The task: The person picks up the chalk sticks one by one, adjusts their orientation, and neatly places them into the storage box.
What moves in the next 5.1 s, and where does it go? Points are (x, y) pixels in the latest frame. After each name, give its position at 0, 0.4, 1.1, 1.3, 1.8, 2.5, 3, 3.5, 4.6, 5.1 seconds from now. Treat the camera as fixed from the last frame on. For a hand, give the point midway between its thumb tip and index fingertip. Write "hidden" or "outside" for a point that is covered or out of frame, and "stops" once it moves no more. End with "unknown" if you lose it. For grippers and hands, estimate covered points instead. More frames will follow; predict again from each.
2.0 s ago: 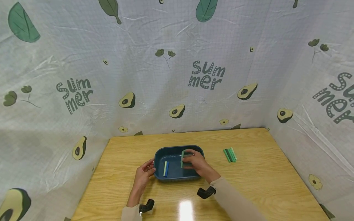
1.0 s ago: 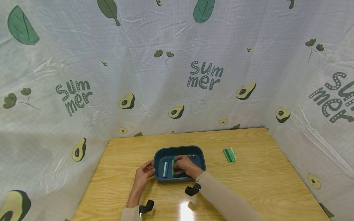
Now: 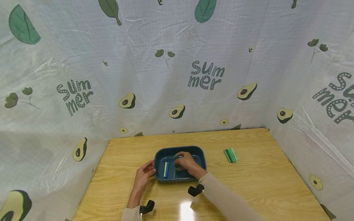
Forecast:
right hand: (172, 159) (182, 152) (204, 145) (210, 144) (224, 142) (236, 147) (237, 150) stops

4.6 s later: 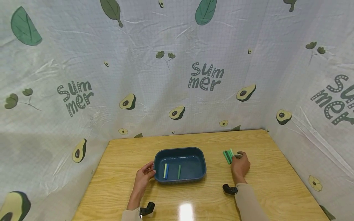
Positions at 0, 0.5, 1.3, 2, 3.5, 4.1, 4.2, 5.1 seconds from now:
pale green chalk stick: (233, 155) (233, 154) (233, 152) (226, 153) (194, 156) (183, 161) (182, 162) (177, 168)
right hand: (234, 154) (235, 153) (232, 151) (226, 148) (193, 152) (182, 156) (181, 157) (175, 165)

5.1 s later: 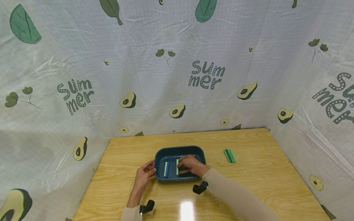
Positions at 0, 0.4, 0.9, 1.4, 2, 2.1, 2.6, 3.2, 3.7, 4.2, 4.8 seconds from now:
pale green chalk stick: (178, 167) (169, 171) stops
right hand: (175, 164) (175, 164) (181, 156) (197, 148) (216, 144) (218, 144) (230, 145) (234, 150) (234, 153) (235, 154) (234, 156)

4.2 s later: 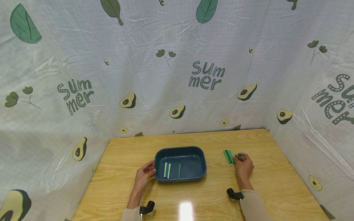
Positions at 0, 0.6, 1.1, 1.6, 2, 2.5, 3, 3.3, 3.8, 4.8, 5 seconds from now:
bright green chalk stick: (232, 157) (232, 156) (232, 155) (233, 155) (234, 154) (235, 153) (233, 154) (231, 153) (228, 151) (220, 153) (216, 153)
right hand: (234, 155) (233, 156) (232, 156) (233, 156) (235, 154) (235, 154) (232, 153) (230, 152) (228, 148) (220, 149) (216, 148)

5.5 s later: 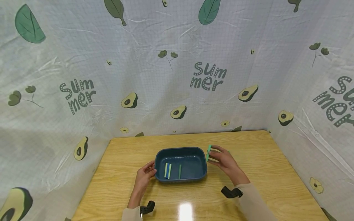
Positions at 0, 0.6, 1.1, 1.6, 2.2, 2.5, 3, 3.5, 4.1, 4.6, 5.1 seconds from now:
bright green chalk stick: (208, 153) (195, 158) (185, 162) (181, 166) (178, 169) (173, 173) stops
right hand: (208, 149) (194, 155) (184, 158) (179, 162) (177, 165) (177, 166) (178, 160) (187, 155) (205, 151) (218, 151) (226, 149)

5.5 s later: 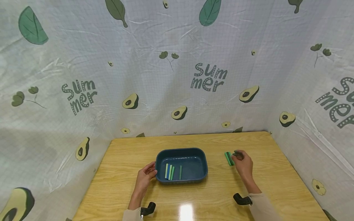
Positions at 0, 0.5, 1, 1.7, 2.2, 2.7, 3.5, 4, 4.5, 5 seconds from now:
bright green chalk stick: (231, 158) (231, 158) (231, 158) (231, 158) (231, 158) (232, 158) (235, 156) (236, 154) (232, 154) (224, 154)
right hand: (231, 153) (233, 155) (233, 155) (231, 156) (231, 156) (232, 157) (235, 155) (234, 153) (231, 150) (223, 148)

